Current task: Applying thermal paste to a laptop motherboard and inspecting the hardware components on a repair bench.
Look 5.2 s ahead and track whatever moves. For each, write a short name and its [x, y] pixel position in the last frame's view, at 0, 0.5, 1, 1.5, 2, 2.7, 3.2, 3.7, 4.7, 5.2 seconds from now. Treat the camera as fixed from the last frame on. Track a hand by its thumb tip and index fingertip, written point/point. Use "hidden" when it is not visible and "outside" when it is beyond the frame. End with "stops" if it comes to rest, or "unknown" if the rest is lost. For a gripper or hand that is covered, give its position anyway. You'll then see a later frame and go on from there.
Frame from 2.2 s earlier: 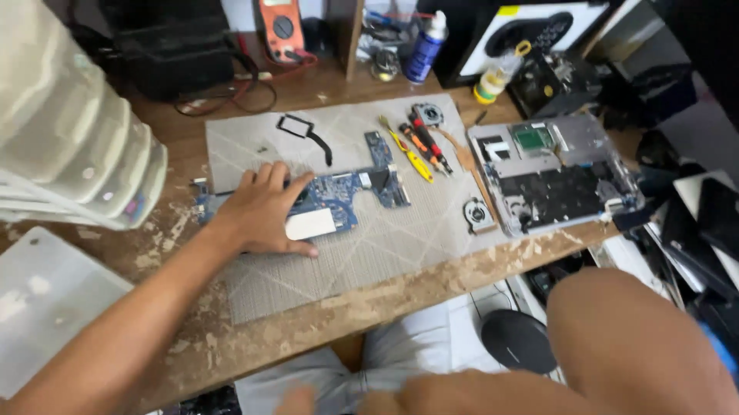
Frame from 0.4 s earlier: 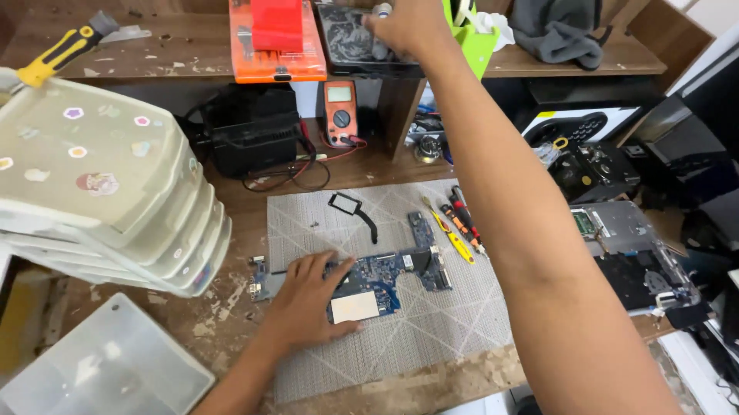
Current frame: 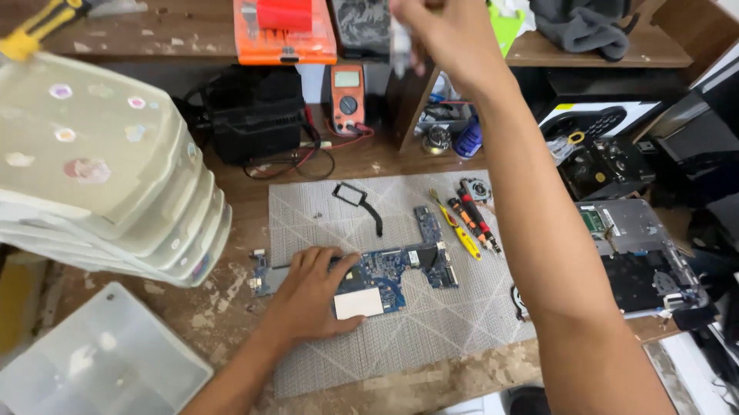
white thermal paste syringe with blue label: [400, 44] [388, 211] [404, 218] [393, 234] [388, 242] [384, 248] [380, 247] [392, 240] [387, 230] [391, 240]
left hand: [363, 323]/[359, 256] [366, 327]/[359, 248] [373, 323]/[367, 247] [375, 321]/[365, 241] [356, 300]/[351, 258] [357, 298]/[353, 262] [359, 298]/[357, 267] [354, 295]/[357, 260] [435, 363]/[407, 362] [343, 246]/[344, 248]
right hand: [394, 4]/[409, 17] [381, 220]/[391, 167] [399, 222]/[424, 189] [387, 239]/[410, 211] [387, 238]/[404, 218] [388, 240]/[400, 226] [384, 243]/[392, 231] [397, 231]/[407, 218] [383, 240]/[384, 229] [388, 237]/[398, 217]

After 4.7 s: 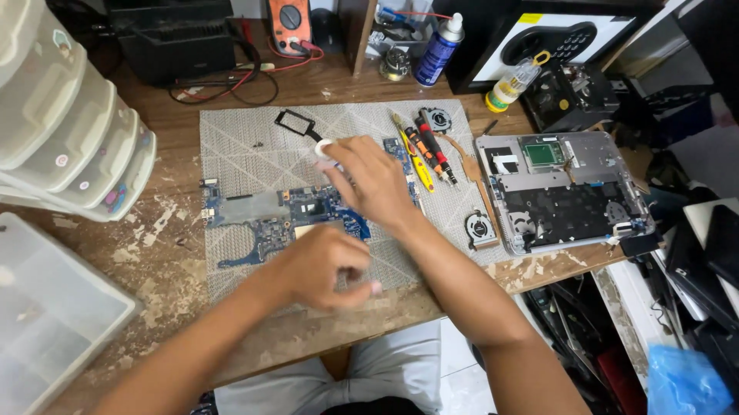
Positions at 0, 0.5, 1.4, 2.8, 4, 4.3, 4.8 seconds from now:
white thermal paste syringe with blue label: [327, 153] [331, 164] [317, 171] [308, 176] stops
left hand: [373, 287]/[346, 289] [279, 172]/[281, 175] [289, 192]/[292, 187] [304, 194]/[311, 149] [302, 189]/[302, 146] stops
right hand: [324, 165]/[323, 151] [328, 161]/[337, 137] [315, 180]/[326, 148] [315, 186]/[324, 160] [305, 186]/[311, 155] stops

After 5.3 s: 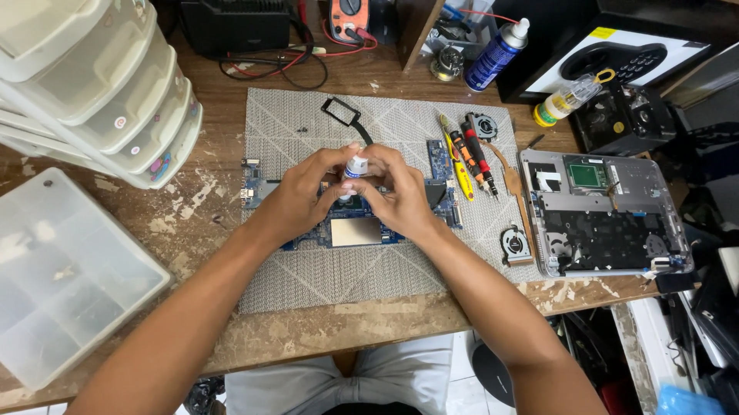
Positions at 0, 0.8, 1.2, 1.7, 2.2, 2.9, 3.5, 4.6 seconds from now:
right hand: [353, 181]/[361, 152] [353, 182]/[361, 153] [351, 182]/[359, 153] [358, 183]/[370, 156] [364, 178]/[384, 150] [357, 182]/[368, 158] [359, 181]/[369, 158] [365, 180]/[377, 156]

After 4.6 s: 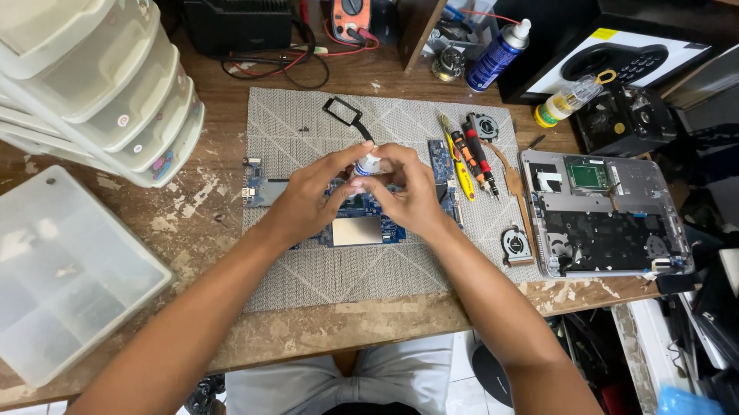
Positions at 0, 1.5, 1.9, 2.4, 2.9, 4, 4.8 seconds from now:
white thermal paste syringe with blue label: [364, 169] [365, 172] [365, 172] [399, 147] [396, 154] [364, 156] [373, 165]
left hand: [359, 185]/[370, 142] [362, 187]/[370, 146] [364, 186]/[370, 145] [335, 172]/[342, 131] [338, 172]/[346, 136] [354, 188]/[344, 139] [351, 195]/[366, 151]
right hand: [366, 180]/[378, 156] [365, 182]/[373, 158] [369, 182]/[377, 159] [412, 135]/[432, 105] [413, 150]/[427, 102] [372, 164]/[386, 116] [362, 177]/[394, 130]

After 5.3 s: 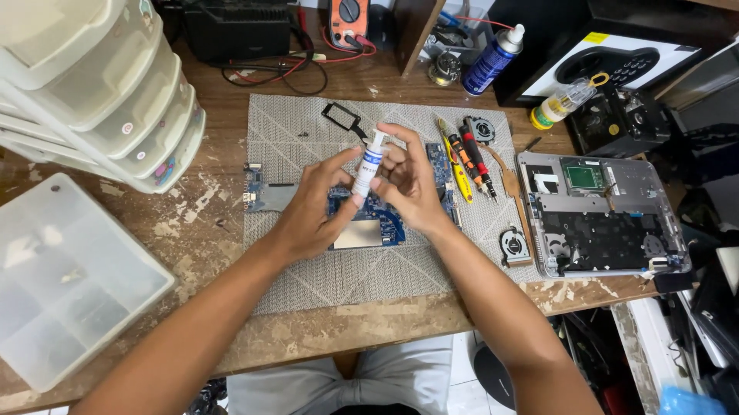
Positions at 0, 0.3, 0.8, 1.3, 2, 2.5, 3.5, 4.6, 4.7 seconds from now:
left hand: [359, 200]/[362, 153] [354, 197]/[349, 144] [343, 193]/[358, 147] [350, 181]/[344, 129] [365, 196]/[377, 135] [367, 192]/[375, 139] [366, 194]/[371, 148] stops
right hand: [369, 181]/[380, 125] [366, 182]/[379, 122] [360, 186]/[380, 127] [367, 180]/[386, 141] [364, 185]/[376, 154] [364, 185]/[373, 155] stops

